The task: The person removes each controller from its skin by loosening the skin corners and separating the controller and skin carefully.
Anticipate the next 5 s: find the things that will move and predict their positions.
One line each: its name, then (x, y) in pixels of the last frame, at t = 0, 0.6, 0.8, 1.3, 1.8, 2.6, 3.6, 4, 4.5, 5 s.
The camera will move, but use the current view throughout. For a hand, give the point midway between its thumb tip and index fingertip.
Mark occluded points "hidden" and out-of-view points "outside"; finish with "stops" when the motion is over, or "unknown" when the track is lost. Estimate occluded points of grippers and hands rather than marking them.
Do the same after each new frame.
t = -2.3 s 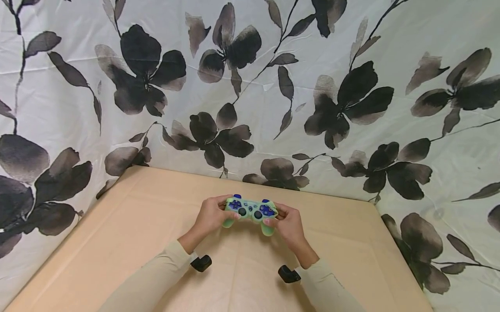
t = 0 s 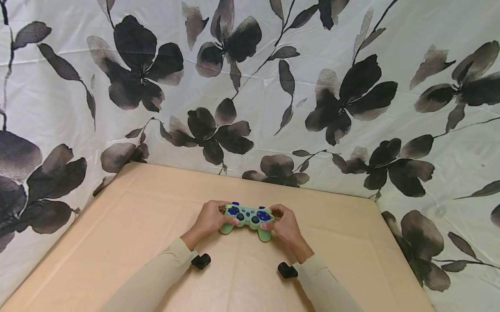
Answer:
light green silicone controller skin: (247, 218) (247, 218) (247, 219) (247, 218) (246, 218) (247, 220) (245, 219) (241, 218) (236, 217) (237, 220)
right hand: (270, 218) (271, 219) (271, 222) (263, 221) (263, 223) (265, 216) (260, 221) (252, 214) (250, 213) (249, 220)

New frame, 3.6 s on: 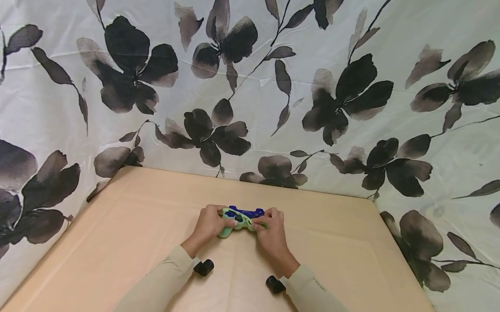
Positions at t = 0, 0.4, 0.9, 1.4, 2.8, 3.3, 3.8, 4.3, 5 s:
left hand: (238, 216) (238, 217) (239, 219) (235, 224) (235, 233) (234, 233) (234, 227) (236, 226) (231, 231)
right hand: (258, 224) (249, 216) (248, 216) (247, 223) (265, 234) stops

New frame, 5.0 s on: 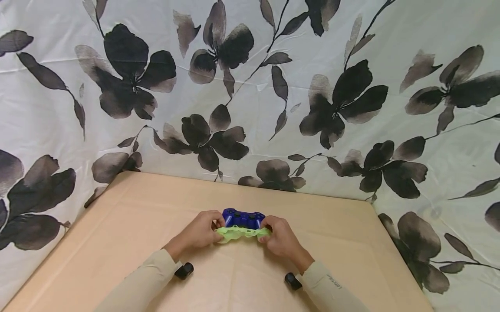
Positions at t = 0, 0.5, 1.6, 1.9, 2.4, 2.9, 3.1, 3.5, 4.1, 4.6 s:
light green silicone controller skin: (243, 232) (243, 232) (246, 239) (246, 240) (250, 243) (247, 241) (249, 239) (248, 239) (251, 234) (256, 232)
left hand: (228, 235) (227, 236) (232, 249) (239, 246) (243, 239) (241, 234) (242, 224) (238, 223) (242, 224) (248, 222)
right hand: (266, 236) (266, 235) (269, 239) (266, 244) (267, 247) (266, 237) (266, 231) (271, 226) (275, 221) (281, 219)

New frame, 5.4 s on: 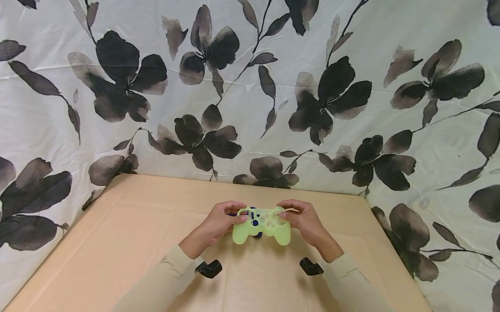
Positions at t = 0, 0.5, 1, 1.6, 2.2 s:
light green silicone controller skin: (262, 223) (268, 222) (275, 220) (282, 220) (290, 219)
left hand: (254, 213) (260, 213) (267, 212) (274, 211) (282, 211)
right hand: (285, 210) (291, 210) (297, 208) (305, 207) (313, 206)

